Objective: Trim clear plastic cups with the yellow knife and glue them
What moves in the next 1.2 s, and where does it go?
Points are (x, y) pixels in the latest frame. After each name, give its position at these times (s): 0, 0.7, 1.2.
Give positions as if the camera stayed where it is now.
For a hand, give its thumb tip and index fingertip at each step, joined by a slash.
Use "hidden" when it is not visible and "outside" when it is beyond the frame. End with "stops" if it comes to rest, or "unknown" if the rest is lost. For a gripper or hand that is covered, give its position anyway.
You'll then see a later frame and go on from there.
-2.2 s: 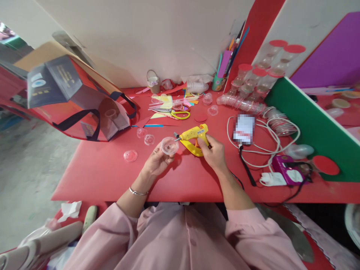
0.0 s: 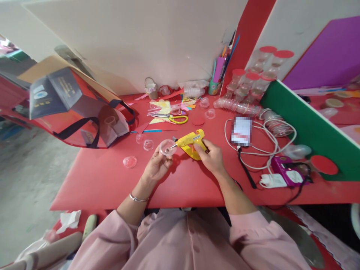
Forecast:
yellow glue gun: (192, 139) (205, 152) (196, 177)
left hand: (164, 153)/(166, 143) (163, 154)/(162, 143) (167, 163)/(163, 149)
right hand: (194, 144)/(196, 147) (200, 158)/(203, 155) (198, 180)/(198, 173)

